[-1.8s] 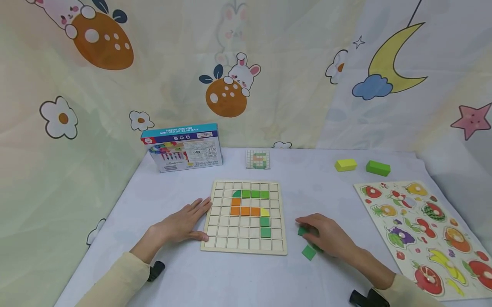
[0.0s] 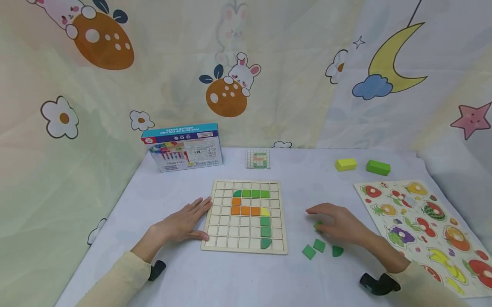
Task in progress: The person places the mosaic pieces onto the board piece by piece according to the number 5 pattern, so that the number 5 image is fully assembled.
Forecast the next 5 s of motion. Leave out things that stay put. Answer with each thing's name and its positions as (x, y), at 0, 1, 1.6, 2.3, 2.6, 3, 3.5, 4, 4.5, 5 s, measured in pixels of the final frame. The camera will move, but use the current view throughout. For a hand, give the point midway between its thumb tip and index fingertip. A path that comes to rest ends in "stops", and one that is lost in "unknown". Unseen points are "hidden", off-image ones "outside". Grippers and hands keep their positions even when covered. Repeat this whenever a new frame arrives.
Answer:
light green square tile: (318, 226) (259, 226) (234, 230) stops
green square tile: (319, 246) (319, 246) (319, 246) (319, 246) (319, 246) (320, 241) (285, 231) (246, 241) stops
right hand: (313, 223) (256, 229) (229, 234) (298, 226) (319, 241) (318, 242) (283, 232) (243, 242) (240, 245) (259, 239)

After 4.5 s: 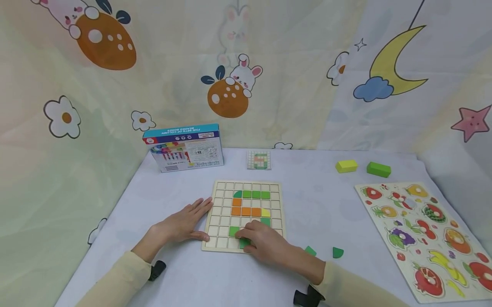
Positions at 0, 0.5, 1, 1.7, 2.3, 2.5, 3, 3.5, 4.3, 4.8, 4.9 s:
green square tile: (310, 252) (310, 252) (310, 252) (308, 246) (256, 244) stops
green quarter-circle tile: (337, 252) (337, 252) (337, 252) (337, 252) (337, 252) (337, 252) (337, 252) (337, 252) (331, 252) (294, 238) (277, 236)
right hand: (241, 246) (260, 240) (306, 246) (304, 244) (252, 246) (252, 245) (253, 245) (321, 243) (331, 254) (294, 238) (276, 234)

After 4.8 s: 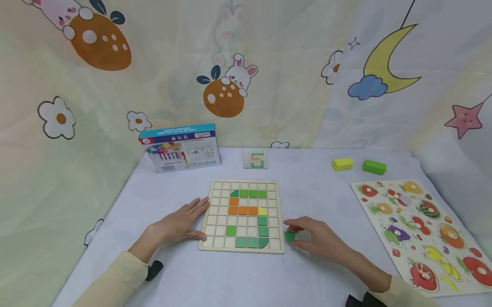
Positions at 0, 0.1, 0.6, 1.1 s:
green quarter-circle tile: (290, 236) (273, 234) (231, 240) (231, 241)
right hand: (290, 236) (273, 233) (228, 239) (227, 242)

